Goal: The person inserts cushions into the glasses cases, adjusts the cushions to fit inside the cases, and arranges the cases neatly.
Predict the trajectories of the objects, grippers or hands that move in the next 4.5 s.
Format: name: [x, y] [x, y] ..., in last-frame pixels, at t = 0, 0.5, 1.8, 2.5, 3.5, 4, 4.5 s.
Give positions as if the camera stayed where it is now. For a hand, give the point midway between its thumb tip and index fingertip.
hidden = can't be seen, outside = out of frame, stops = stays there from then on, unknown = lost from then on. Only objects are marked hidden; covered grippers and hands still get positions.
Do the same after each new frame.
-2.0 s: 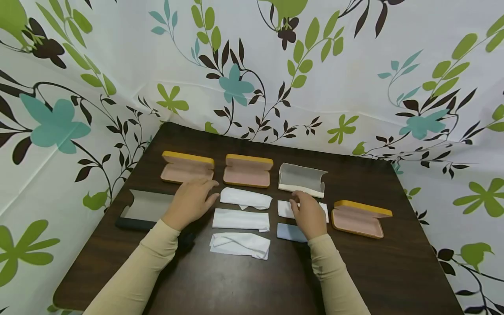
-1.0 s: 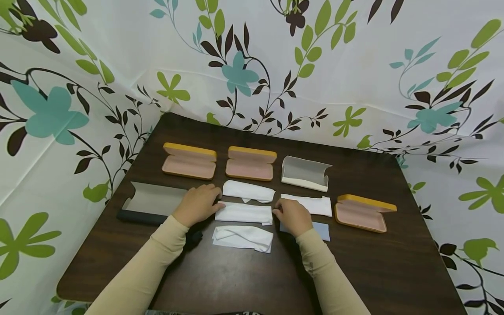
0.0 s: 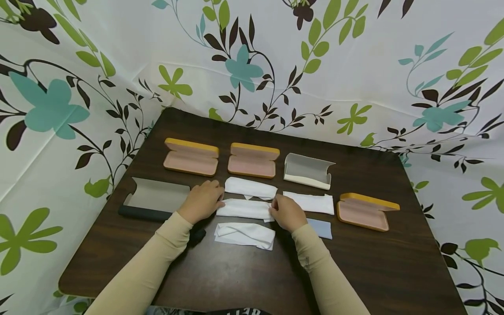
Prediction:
folded white cloth: [245, 209] [245, 209] [246, 207] [251, 207] [249, 199] [253, 191] [256, 183]
left hand: [218, 206] [217, 207] [245, 197] [249, 210] [233, 204] [235, 189] [232, 174]
right hand: [270, 212] [269, 207] [253, 199] [255, 200] [271, 189] [279, 187] [280, 181]

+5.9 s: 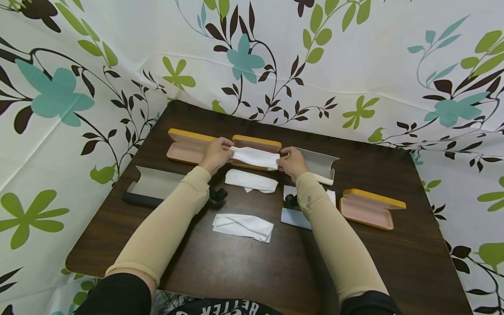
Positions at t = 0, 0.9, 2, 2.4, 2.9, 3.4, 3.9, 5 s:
left hand: [231, 148] [236, 160] [233, 167] [237, 166] [233, 167] [234, 168] [232, 146] [236, 137]
right hand: [277, 156] [275, 164] [274, 168] [272, 166] [272, 170] [274, 169] [281, 147] [278, 145]

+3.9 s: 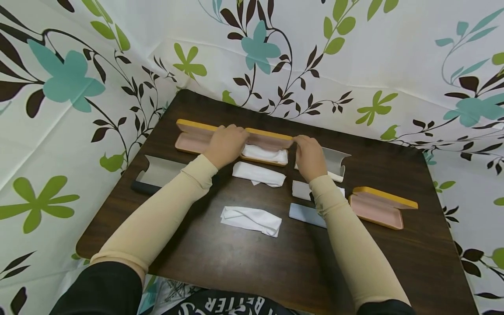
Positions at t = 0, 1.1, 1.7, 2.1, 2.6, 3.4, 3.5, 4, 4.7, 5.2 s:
yellow glasses case with pink lining: [266, 147] [266, 148] [266, 149] [266, 151] [266, 153] [266, 155] [266, 155] [266, 159] [264, 154] [264, 154]
left hand: [243, 139] [247, 130] [248, 134] [247, 138] [246, 137] [250, 139] [249, 140] [248, 149] [242, 165] [236, 168]
right hand: [294, 142] [290, 140] [289, 142] [288, 148] [289, 143] [287, 149] [287, 150] [284, 157] [275, 162] [267, 163]

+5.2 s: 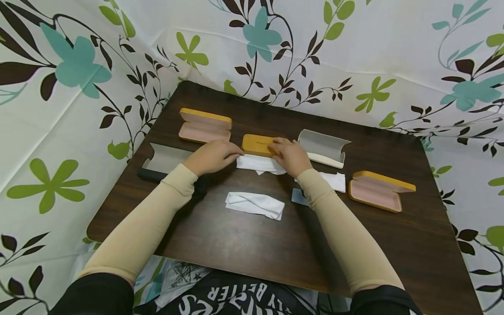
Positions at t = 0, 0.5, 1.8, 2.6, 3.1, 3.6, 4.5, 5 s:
folded white cloth: [261, 164] [261, 164] [264, 165] [264, 164] [267, 163] [283, 158] [321, 155] [325, 152]
left hand: [239, 156] [237, 155] [247, 159] [246, 160] [251, 160] [265, 154] [300, 146] [305, 143]
right hand: [269, 151] [270, 148] [281, 163] [284, 167] [289, 166] [306, 161] [343, 156] [347, 154]

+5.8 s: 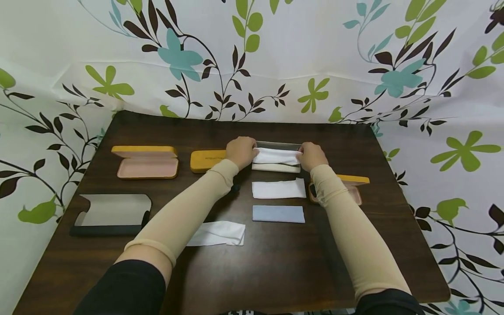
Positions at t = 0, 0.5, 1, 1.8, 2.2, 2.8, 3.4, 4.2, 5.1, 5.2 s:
cream glasses case with gray lining: [277, 156] [277, 156] [277, 156] [276, 157] [276, 158] [276, 161] [275, 162] [269, 165] stops
left hand: [255, 149] [256, 155] [255, 169] [259, 148] [257, 152] [255, 162] [253, 170] [227, 170] [182, 184] [181, 185]
right hand: [298, 154] [293, 156] [293, 169] [295, 146] [294, 149] [293, 159] [293, 167] [267, 168] [227, 178] [226, 178]

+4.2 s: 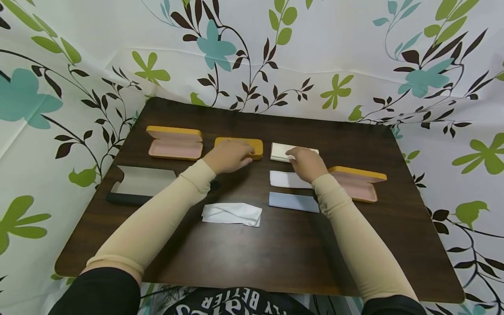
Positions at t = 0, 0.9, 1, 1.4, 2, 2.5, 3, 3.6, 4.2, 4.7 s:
creased white cloth: [232, 214] [232, 214] [232, 214] [232, 214] [232, 214] [231, 211] [229, 212] [227, 202] [223, 199] [197, 196]
left hand: [251, 157] [209, 166] [208, 167] [201, 173] [203, 196] [207, 208] [201, 212] [204, 202] [198, 198] [171, 192]
right hand: [287, 158] [250, 164] [249, 165] [248, 174] [251, 200] [248, 210] [247, 213] [244, 204] [240, 200] [215, 196]

